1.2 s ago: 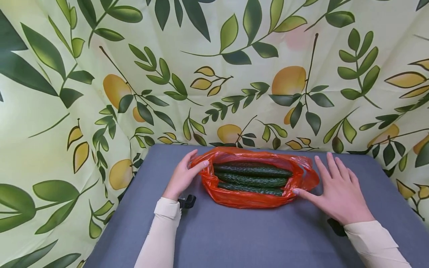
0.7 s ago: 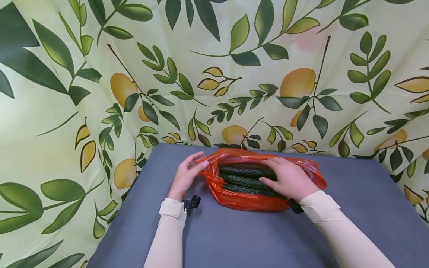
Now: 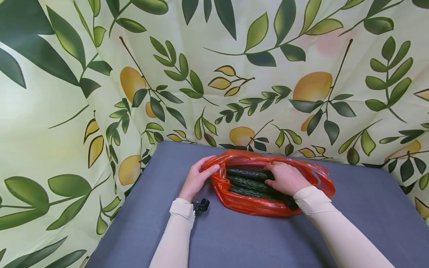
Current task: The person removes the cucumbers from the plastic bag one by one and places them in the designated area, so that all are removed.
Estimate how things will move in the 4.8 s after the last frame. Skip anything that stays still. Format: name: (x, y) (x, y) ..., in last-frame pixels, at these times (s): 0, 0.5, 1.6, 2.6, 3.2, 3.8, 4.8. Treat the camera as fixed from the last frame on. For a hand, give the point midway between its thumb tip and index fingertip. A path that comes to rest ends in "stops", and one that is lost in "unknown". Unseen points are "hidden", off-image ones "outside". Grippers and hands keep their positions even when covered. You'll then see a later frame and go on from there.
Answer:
long green cucumber: (261, 175) (262, 175) (264, 176) (280, 189) (270, 229) (263, 228) (264, 235)
right hand: (267, 177) (266, 176) (268, 176) (298, 194) (279, 234) (269, 232) (288, 184)

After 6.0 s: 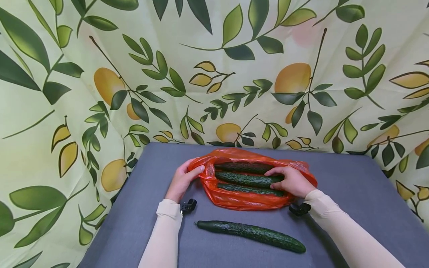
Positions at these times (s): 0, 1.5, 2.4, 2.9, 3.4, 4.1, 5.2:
long green cucumber: (252, 180) (253, 181) (267, 190) (269, 205) (250, 217) stops
right hand: (270, 182) (271, 183) (296, 194) (298, 211) (276, 220) (274, 221) (274, 201)

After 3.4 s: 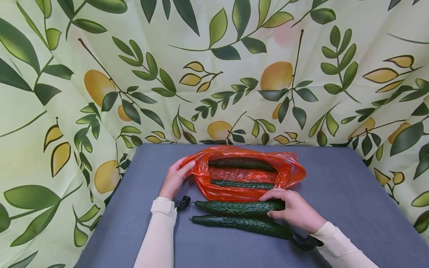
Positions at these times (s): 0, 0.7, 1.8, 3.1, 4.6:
right hand: (266, 210) (265, 211) (263, 192) (254, 165) (252, 167)

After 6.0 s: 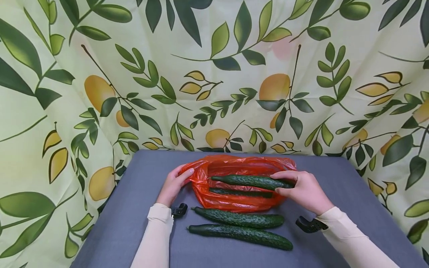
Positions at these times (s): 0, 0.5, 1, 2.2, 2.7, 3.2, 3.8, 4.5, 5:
long green cucumber: (253, 182) (242, 207) (238, 221) stops
left hand: (194, 168) (194, 168) (194, 168) (194, 169) (195, 169) (195, 169) (198, 171) (205, 174) (198, 180)
right hand: (277, 186) (265, 208) (255, 222) (252, 184) (254, 195) (253, 194) (253, 193) stops

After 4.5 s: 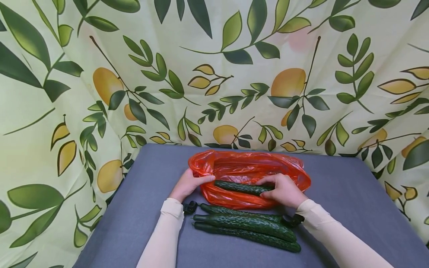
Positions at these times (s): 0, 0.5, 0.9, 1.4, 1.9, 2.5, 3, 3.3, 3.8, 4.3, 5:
long green cucumber: (251, 189) (248, 187) (250, 185) (247, 184) (247, 181) (247, 187) (249, 189) (248, 188) (245, 187) (245, 187) (247, 182)
left hand: (212, 171) (205, 177) (202, 173) (206, 172) stops
right hand: (261, 192) (263, 190) (266, 188) (262, 188) (262, 187) (262, 192) (263, 193) (251, 186) (244, 186) (243, 187) (247, 183)

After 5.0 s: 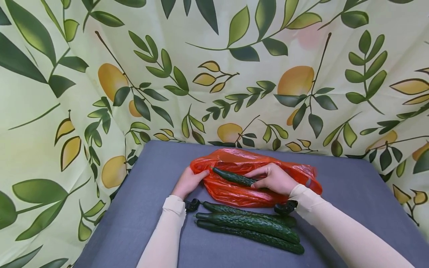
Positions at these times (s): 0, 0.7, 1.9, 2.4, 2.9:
long green cucumber: (251, 182) (248, 167) (250, 204) (254, 234) (253, 245)
right hand: (250, 182) (249, 168) (255, 206) (249, 236) (243, 248)

